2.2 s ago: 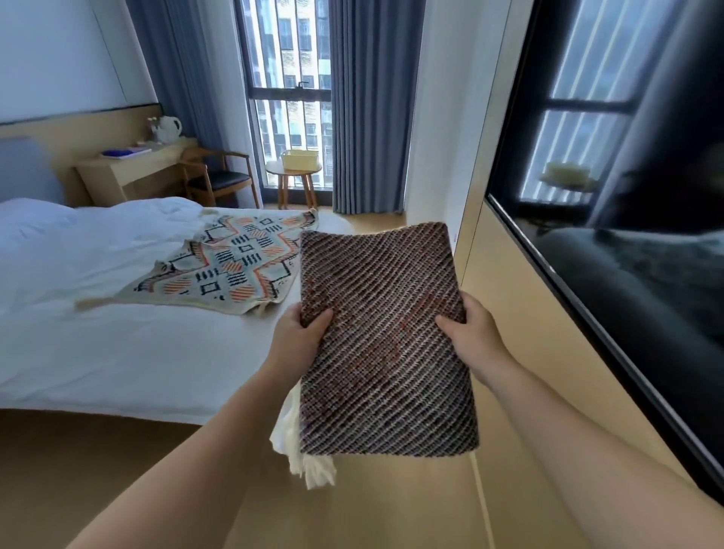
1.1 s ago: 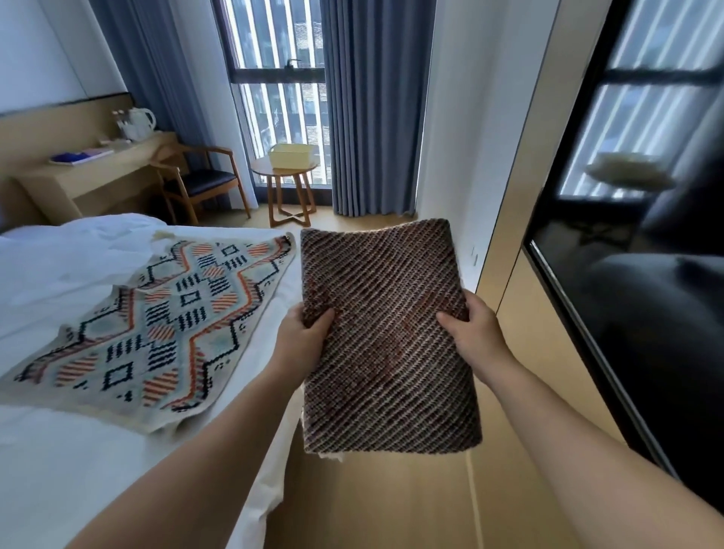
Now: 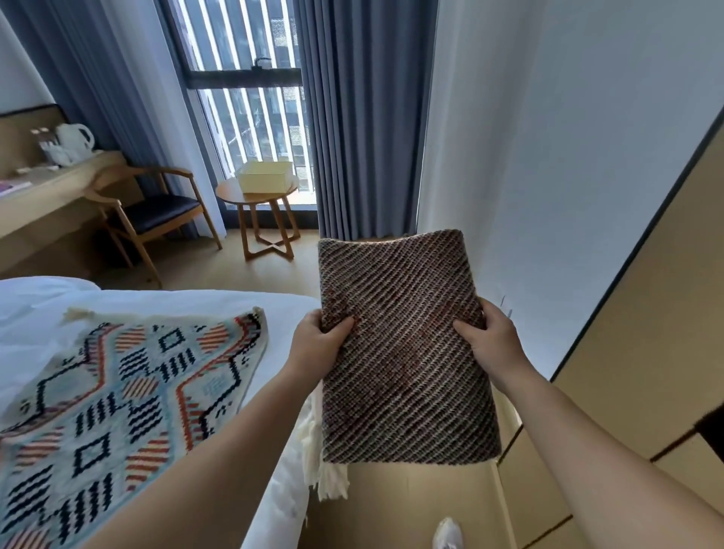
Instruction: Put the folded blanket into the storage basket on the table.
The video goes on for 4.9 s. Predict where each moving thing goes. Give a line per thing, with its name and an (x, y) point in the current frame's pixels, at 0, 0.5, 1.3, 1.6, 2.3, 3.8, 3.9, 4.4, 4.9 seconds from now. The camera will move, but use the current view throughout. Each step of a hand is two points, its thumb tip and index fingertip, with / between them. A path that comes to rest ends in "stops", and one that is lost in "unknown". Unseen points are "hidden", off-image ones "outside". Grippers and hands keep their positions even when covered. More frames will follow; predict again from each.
folded brown knitted blanket: (405, 350) (434, 234) (375, 163) (363, 153) (346, 129) (271, 103) (269, 110) (264, 151) (264, 160)
left hand: (351, 321)/(343, 316) (392, 232)/(385, 229) (357, 166)/(345, 171) (343, 158)/(336, 159) (325, 139)/(319, 141) (258, 112)/(254, 114) (257, 121)/(253, 123) (256, 166)/(252, 170) (258, 172)/(243, 169)
right hand: (453, 322)/(454, 299) (459, 225)/(458, 213) (395, 160)/(395, 152) (379, 151)/(378, 145) (354, 130)/(351, 125) (280, 107)/(277, 102) (277, 115)/(274, 111) (266, 154)/(262, 153) (271, 167)/(262, 167)

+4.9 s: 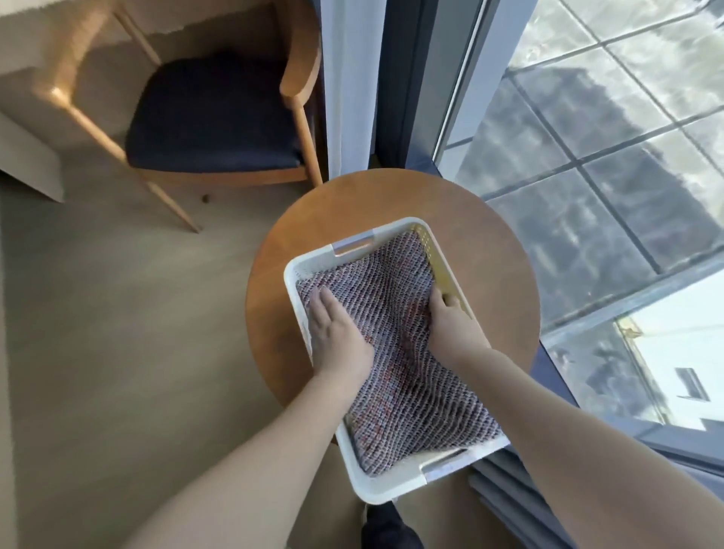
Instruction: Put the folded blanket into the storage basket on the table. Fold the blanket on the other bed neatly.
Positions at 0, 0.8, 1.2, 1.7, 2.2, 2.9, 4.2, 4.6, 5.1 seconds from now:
folded brown knitted blanket: (396, 353) (388, 341) (388, 341) (388, 341) hidden hidden hidden hidden hidden
left hand: (354, 338)/(318, 285) (389, 369)/(359, 342) (386, 362)/(356, 338) outside unknown
right hand: (441, 332)/(432, 284) (423, 376)/(433, 331) (417, 374)/(428, 328) (121, 401)/(153, 351) unknown

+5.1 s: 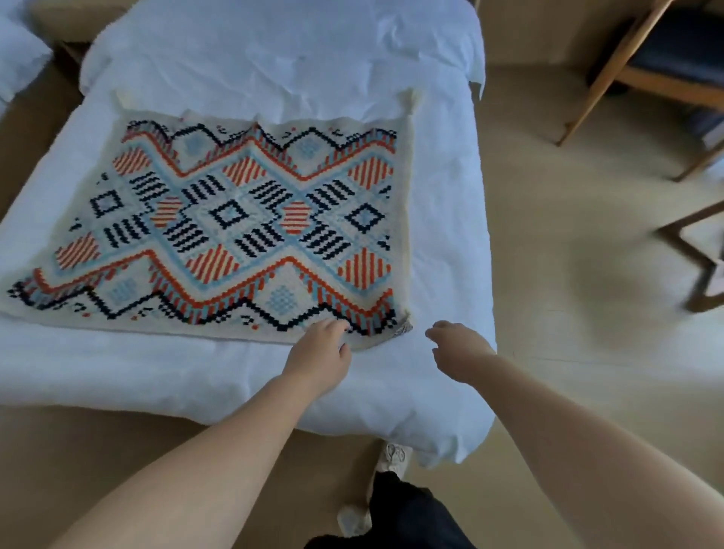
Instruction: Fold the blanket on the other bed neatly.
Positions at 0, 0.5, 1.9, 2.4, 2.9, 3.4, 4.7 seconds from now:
geometric patterned blanket with tassels: (232, 221) (235, 219) (245, 230) (245, 230) (262, 231) (248, 222) (235, 250)
left hand: (346, 338)/(347, 320) (363, 319)/(369, 309) (348, 273)/(351, 253) (343, 180)/(330, 166) (343, 189)/(331, 177) (342, 177)/(330, 165) (263, 242)/(267, 245)
right hand: (442, 346)/(434, 340) (428, 352)/(419, 330) (374, 286)/(381, 277) (362, 191)/(376, 173) (390, 128)/(391, 120) (419, 131)/(410, 136) (439, 256)/(431, 254)

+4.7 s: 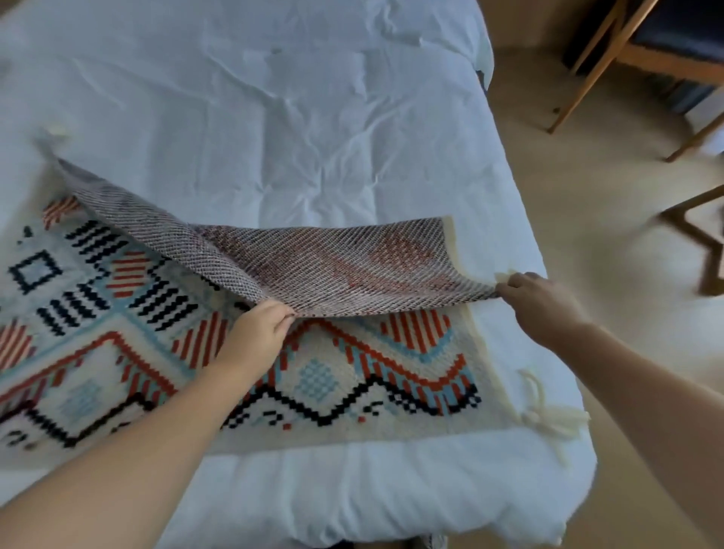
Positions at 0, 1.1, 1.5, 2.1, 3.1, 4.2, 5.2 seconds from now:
geometric patterned blanket with tassels: (232, 311) (248, 349) (200, 359) (185, 334) (172, 322) (216, 325) (216, 334)
left hand: (289, 317)/(291, 317) (271, 460)/(281, 426) outside outside outside outside outside
right hand: (531, 308)/(518, 306) (498, 427)/(479, 428) (274, 487)/(270, 515) (96, 443)/(110, 460) (8, 367)/(1, 377) (76, 296)/(79, 273) (88, 316)/(81, 280)

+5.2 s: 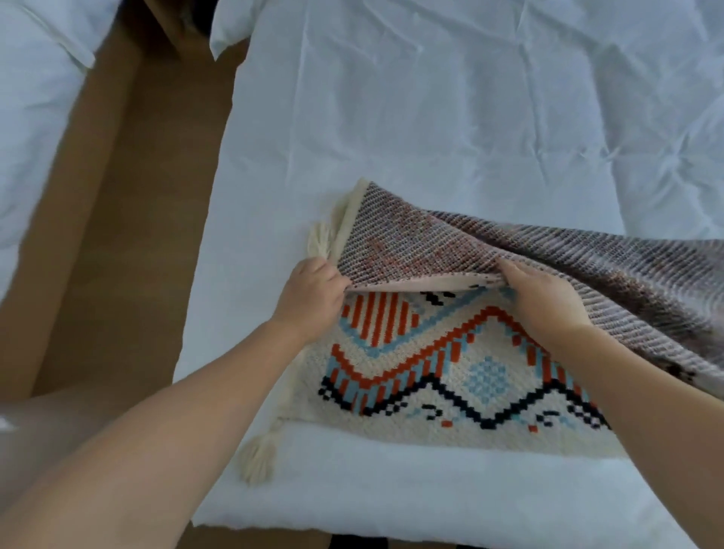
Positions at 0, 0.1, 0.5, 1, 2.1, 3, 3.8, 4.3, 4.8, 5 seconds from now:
geometric patterned blanket with tassels: (532, 317) (536, 316) (543, 327) (557, 337) (557, 337) (557, 337) (615, 336) outside outside outside
left hand: (335, 292)/(338, 296) (331, 313)/(335, 316) (298, 409)/(303, 406) (372, 441)/(384, 400) (594, 348)/(563, 308) outside outside outside outside outside
right hand: (526, 292)/(503, 249) (526, 311)/(498, 276) (514, 473)/(477, 423) (586, 436)/(568, 384) (663, 380)/(657, 337) outside outside outside outside outside

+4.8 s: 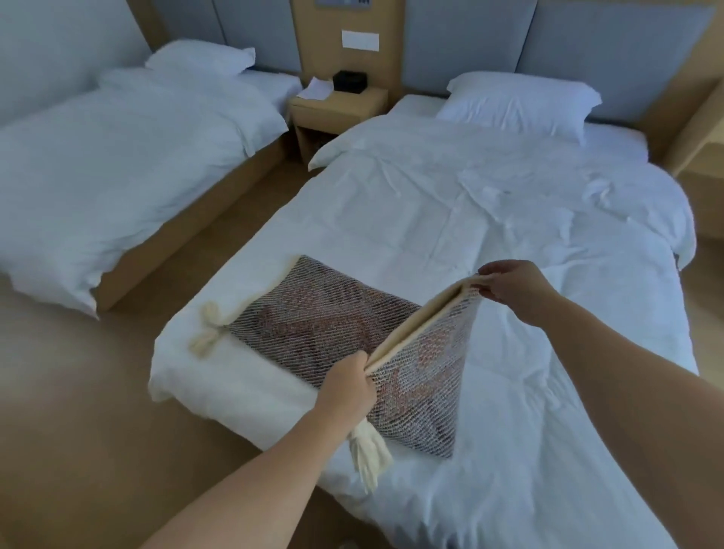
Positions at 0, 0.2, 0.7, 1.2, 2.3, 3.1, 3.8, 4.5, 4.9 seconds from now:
geometric patterned blanket with tassels: (368, 345) (358, 340) (364, 326) (329, 318) (295, 323) (327, 324) stops
left hand: (363, 373)/(363, 377) (334, 361)/(336, 366) (293, 316)/(298, 319) (246, 316)/(252, 314) (236, 318)/(235, 321) (320, 279)/(316, 264) (356, 313)/(357, 294) (350, 358)/(351, 336) (351, 356)/(353, 340)
right hand: (481, 287)/(477, 278) (469, 282)/(452, 274) (425, 219)/(424, 232) (346, 216)/(349, 227) (302, 253)/(310, 257) (338, 290)/(352, 276) (372, 321)/(396, 314) (392, 359)/(415, 351) (385, 310)/(393, 305)

